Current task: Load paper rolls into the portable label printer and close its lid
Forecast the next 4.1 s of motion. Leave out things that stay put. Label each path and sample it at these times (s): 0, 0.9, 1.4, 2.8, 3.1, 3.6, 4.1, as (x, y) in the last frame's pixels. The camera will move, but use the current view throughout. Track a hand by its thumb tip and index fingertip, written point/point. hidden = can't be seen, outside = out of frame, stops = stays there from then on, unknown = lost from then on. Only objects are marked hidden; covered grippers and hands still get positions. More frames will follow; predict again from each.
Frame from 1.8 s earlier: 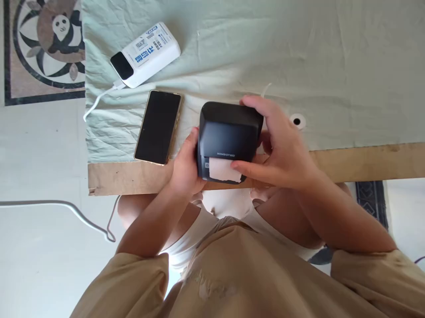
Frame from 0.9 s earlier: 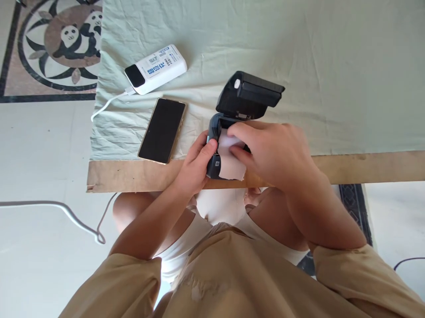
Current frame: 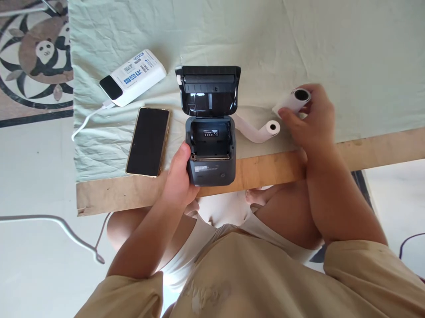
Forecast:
black portable label printer: (211, 141) (212, 138) (214, 139) (211, 143) (210, 142) (206, 134) (216, 140)
thin paper roll with wide black core: (297, 101) (291, 109) stops
white paper roll with narrow core: (269, 131) (267, 130) hidden (222, 129) (213, 135) (210, 145) (225, 153)
left hand: (179, 133)/(201, 140) (187, 128)/(203, 138) (191, 134)/(202, 147) (205, 138)/(206, 138) (200, 138)/(205, 141) (206, 149)/(200, 148) (223, 162)/(207, 139)
right hand: (278, 110)/(289, 97) (250, 142)/(262, 122) unknown

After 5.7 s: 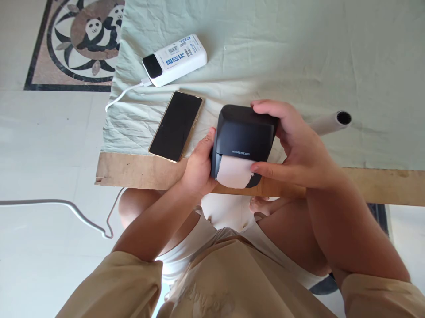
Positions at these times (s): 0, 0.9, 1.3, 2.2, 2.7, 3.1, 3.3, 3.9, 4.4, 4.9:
black portable label printer: (242, 143) (261, 136) (244, 131) (239, 129) (246, 131) (246, 140) (245, 138) (245, 134) (248, 131) (242, 137)
thin paper roll with wide black core: (334, 122) (334, 122) (333, 121) (332, 120) (348, 104) (271, 128) (256, 124) (244, 139) (245, 148) (242, 156)
white paper roll with narrow core: (235, 170) (256, 145) (326, 108) (280, 122) stops
left hand: (215, 120)/(228, 132) (249, 134)/(244, 139) (224, 122)/(232, 139) (216, 119)/(227, 126) (228, 125)/(234, 132) (240, 140)/(235, 134) (239, 142)/(234, 132) (232, 135)/(232, 135) (248, 156)/(232, 135) (247, 167)/(228, 134)
right hand: (245, 168)/(245, 116) (259, 150)/(257, 136) (315, 103)/(306, 99) (322, 130)/(327, 104) (342, 114)/(352, 86) (280, 140)/(283, 96) (260, 134)/(256, 126) (253, 141)/(254, 156) (295, 116)/(295, 89) (257, 138)/(256, 137)

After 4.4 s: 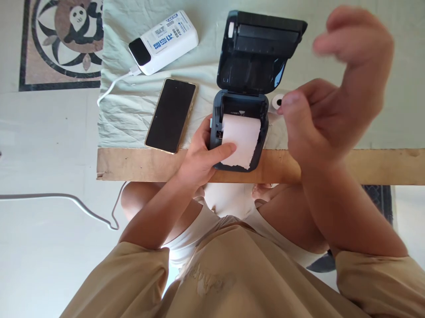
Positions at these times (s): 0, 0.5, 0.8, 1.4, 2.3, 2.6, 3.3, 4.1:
black portable label printer: (242, 115) (236, 122) (238, 125) (241, 129) (237, 134) (245, 126) (252, 123) (237, 119)
thin paper roll with wide black core: (240, 134) (239, 144) (241, 154) (237, 165) (229, 168) (243, 143) (248, 137) (349, 82)
left hand: (242, 141)/(227, 121) (243, 154)/(223, 120) (230, 137)/(225, 111) (223, 128)/(227, 121) (206, 106)/(223, 126) (220, 118)/(228, 127) (238, 125)/(237, 122) (222, 110)/(226, 118)
right hand: (290, 92)/(289, 59) (252, 122)/(251, 121) (246, 137)/(246, 128) (238, 144)/(242, 94) (235, 162)/(236, 113) (262, 119)/(278, 104) (257, 133)/(253, 135) (314, 92)/(319, 86)

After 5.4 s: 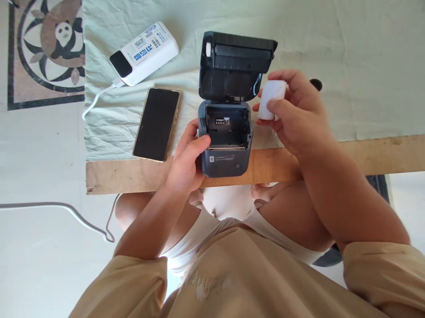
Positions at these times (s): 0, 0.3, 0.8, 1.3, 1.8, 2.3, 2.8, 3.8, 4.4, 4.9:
black portable label printer: (226, 128) (227, 131) (226, 136) (225, 129) (226, 127) (231, 129) (229, 128) (228, 138) stops
white paper roll with narrow core: (272, 99) (302, 88) (231, 122) (227, 137) (229, 144) (232, 149) (232, 149) (235, 164) (231, 165) (232, 163)
left hand: (212, 128)/(211, 123) (217, 131)/(210, 127) (215, 132)/(210, 126) (213, 129)/(211, 126) (229, 143)/(210, 127) (228, 158)/(215, 117) (226, 163)/(211, 111) (232, 160)/(211, 113) (227, 141)/(213, 114) (211, 121)/(214, 122)
right hand: (265, 100)/(260, 82) (288, 110)/(296, 59) (243, 131)/(224, 124) (237, 137)/(231, 150) (233, 156)/(235, 160) (245, 102)/(241, 81) (246, 125)/(230, 94) (238, 146)/(219, 115) (232, 147)/(220, 109) (232, 146)/(221, 108)

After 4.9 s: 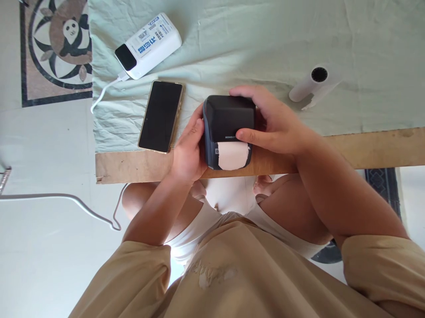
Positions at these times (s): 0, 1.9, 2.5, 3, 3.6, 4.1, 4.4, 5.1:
black portable label printer: (228, 130) (227, 123) (225, 120) (227, 122) (226, 126) (226, 127) (228, 121) (231, 120)
thin paper roll with wide black core: (311, 84) (311, 84) (311, 84) (311, 82) (249, 110) (225, 119) (229, 132) (234, 139)
white paper roll with narrow core: (232, 155) hidden (270, 98) (273, 91) (273, 91) (273, 91) (273, 91) hidden
left hand: (211, 111)/(215, 112) (210, 114)/(213, 107) (209, 109)/(211, 108) (212, 112)/(213, 108) (213, 112)/(213, 108) (213, 112)/(215, 110) (211, 121)/(213, 108) (232, 157)/(206, 98)

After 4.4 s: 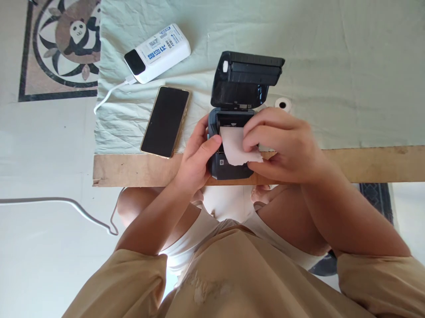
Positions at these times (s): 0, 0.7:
left hand: (220, 131)/(220, 117) (236, 166)/(212, 107)
right hand: (252, 150)/(248, 157) (256, 123)/(262, 118)

